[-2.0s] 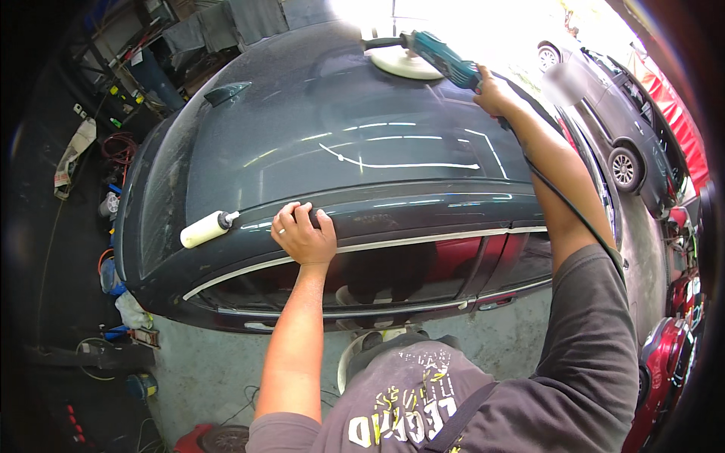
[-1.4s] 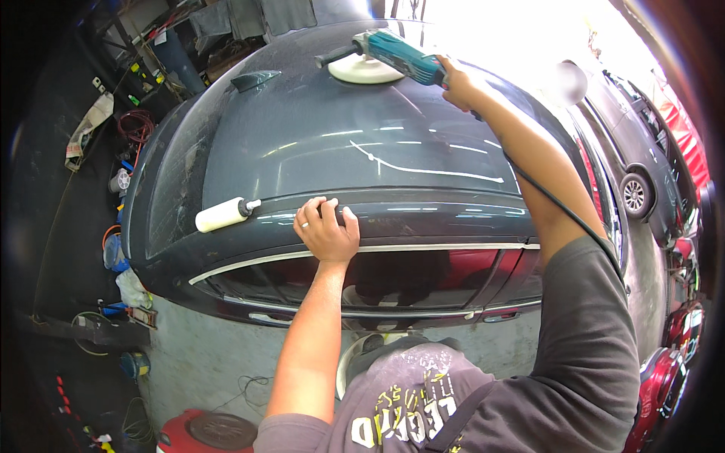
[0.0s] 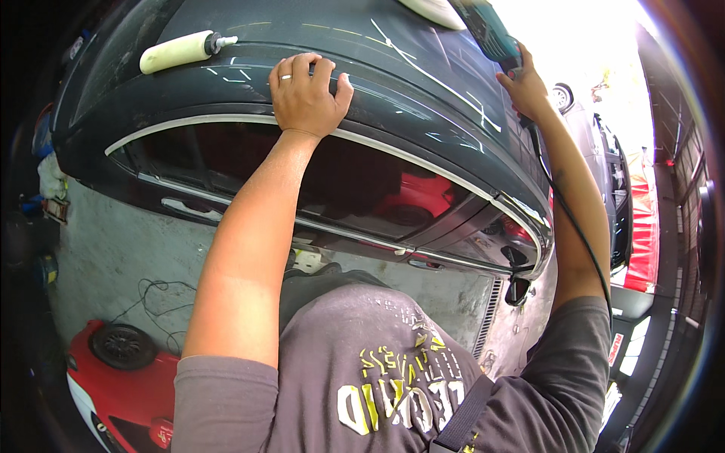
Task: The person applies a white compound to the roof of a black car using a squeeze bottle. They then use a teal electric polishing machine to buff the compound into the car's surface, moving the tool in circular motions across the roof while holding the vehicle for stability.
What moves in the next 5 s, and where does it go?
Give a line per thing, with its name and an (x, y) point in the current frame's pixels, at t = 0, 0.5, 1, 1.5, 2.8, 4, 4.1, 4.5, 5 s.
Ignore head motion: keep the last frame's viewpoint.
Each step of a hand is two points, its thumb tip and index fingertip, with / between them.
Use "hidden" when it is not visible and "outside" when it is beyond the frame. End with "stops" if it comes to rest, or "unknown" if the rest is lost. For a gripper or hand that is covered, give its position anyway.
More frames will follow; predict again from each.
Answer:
teal electric polishing machine: (478, 17) (550, 108) (508, 53) (475, 27) (504, 72) (543, 97) (540, 91) (501, 40) (492, 37)
left hand: (341, 76)/(330, 68) (340, 72)/(328, 65) (342, 74)/(331, 65) (340, 75)/(331, 66) (338, 78)/(327, 69) (326, 77)/(315, 69) (326, 76)/(315, 68) stops
right hand: (498, 72)/(519, 43) (553, 167)/(576, 148) (532, 135)/(556, 106) (514, 111)/(534, 73) (527, 162)/(552, 127) (542, 171)/(565, 144) (539, 164)/(562, 135) (491, 105)/(501, 78) (446, 78)/(484, 68)

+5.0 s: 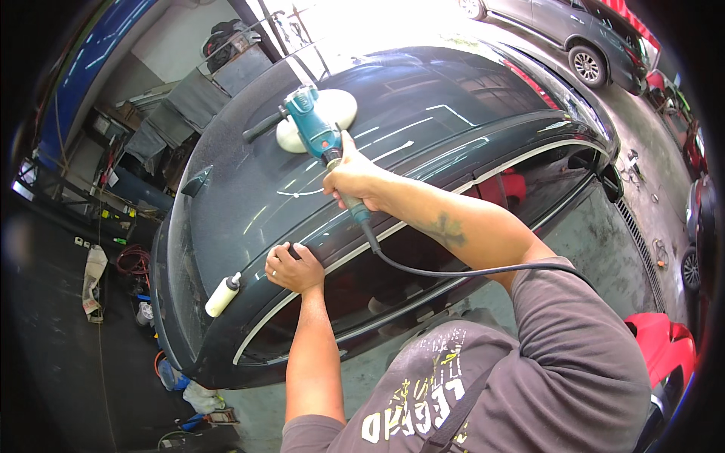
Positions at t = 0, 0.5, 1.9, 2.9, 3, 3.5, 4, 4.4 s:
teal electric polishing machine: (314, 125) (422, 89) (342, 136) (419, 95) (399, 96) (295, 134) (278, 135) (352, 89)
right hand: (326, 190)/(346, 134) (422, 145)/(435, 111) (341, 228)/(377, 172) (407, 164)/(438, 128) (389, 163)/(422, 125) (301, 209)/(326, 156) (295, 192)/(301, 141) (379, 131)/(382, 100)

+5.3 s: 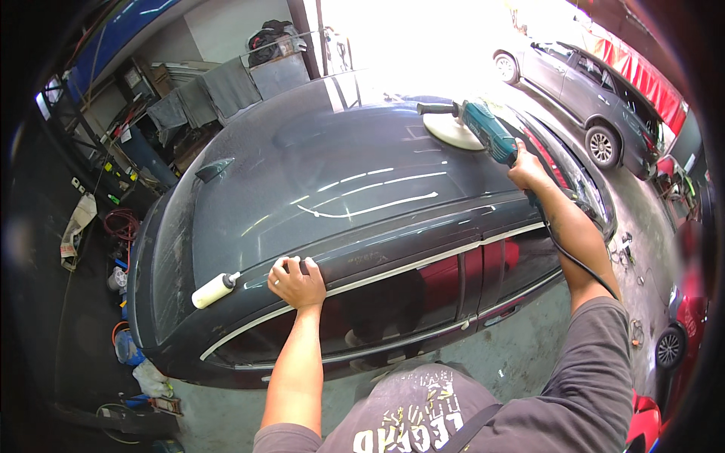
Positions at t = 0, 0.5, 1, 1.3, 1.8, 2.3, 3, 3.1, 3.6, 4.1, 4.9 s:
teal electric polishing machine: (480, 126) (398, 123) (387, 120) (457, 113) (388, 102) (309, 118) (420, 98) (432, 101) (451, 105) (350, 123) (466, 117)
right hand: (517, 173)/(521, 138) (454, 163)/(446, 127) (440, 152)/(433, 120) (494, 148)/(498, 117) (432, 123)/(429, 100) (359, 132)/(342, 103) (457, 127)/(460, 100) (467, 128)/(468, 101) (481, 134)/(488, 112) (391, 143)/(386, 106) (503, 153)/(507, 120)

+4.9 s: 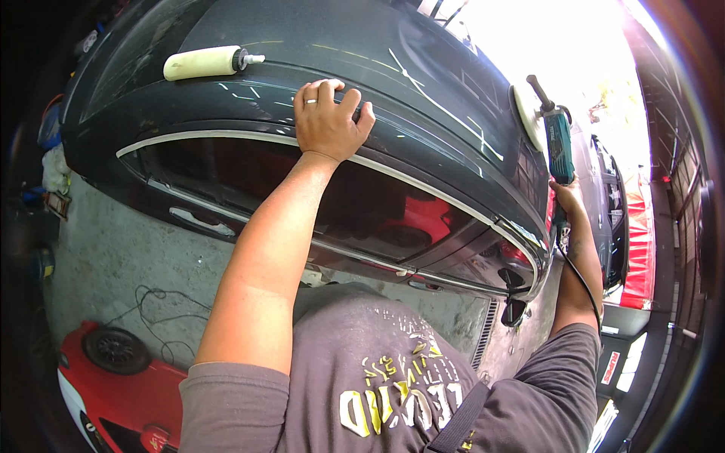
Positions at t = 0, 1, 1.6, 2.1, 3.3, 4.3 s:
teal electric polishing machine: (552, 135) (517, 83) (554, 157) (499, 78) (549, 128) (566, 199)
left hand: (366, 104)/(353, 99) (369, 105)/(356, 101) (369, 103)/(356, 100) (363, 105)/(357, 94) (348, 110)/(341, 100) (351, 104)/(340, 96)
right hand: (552, 183)/(572, 169) (533, 150)/(554, 130) (550, 214)/(572, 198) (519, 154)/(542, 123) (545, 176)/(566, 164) (551, 235)/(572, 231)

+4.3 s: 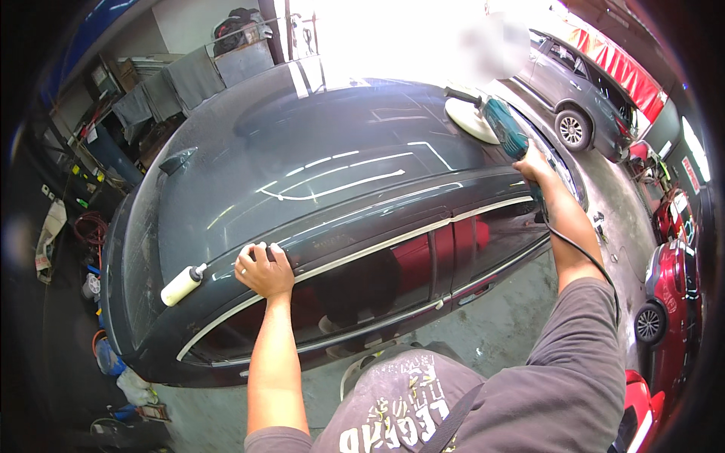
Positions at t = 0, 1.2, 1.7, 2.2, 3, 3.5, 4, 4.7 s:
teal electric polishing machine: (496, 123) (337, 114) (369, 75) (258, 104) (423, 78) (345, 79) (323, 79) (385, 64)
right hand: (514, 164)/(529, 139) (398, 145)/(392, 108) (397, 96)/(403, 71) (302, 114)/(296, 85) (450, 104)/(461, 85) (380, 96)/(391, 69) (357, 92)/(367, 66) (407, 79)/(423, 70)

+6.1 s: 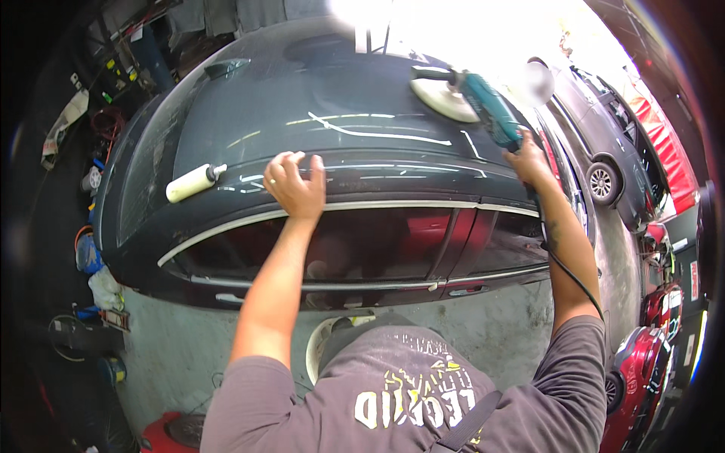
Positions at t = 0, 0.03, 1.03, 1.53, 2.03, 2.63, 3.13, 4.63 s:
teal electric polishing machine: (480, 103) (475, 101) (444, 101) (507, 133) (504, 152) (429, 128) (351, 124) (328, 116)
left hand: (319, 159)/(305, 157) (333, 157)/(320, 154) (462, 106)/(465, 109) (518, 144)/(517, 147) (521, 176)/(510, 167) (451, 146)/(448, 140) (361, 132)/(380, 132) (328, 111)/(355, 115)
right hand: (507, 154)/(523, 127) (502, 152)/(519, 125) (481, 133)/(474, 165) (530, 176)/(511, 200) (525, 207)/(504, 235) (471, 182)/(457, 215) (396, 169)/(393, 187) (356, 184)/(364, 156)

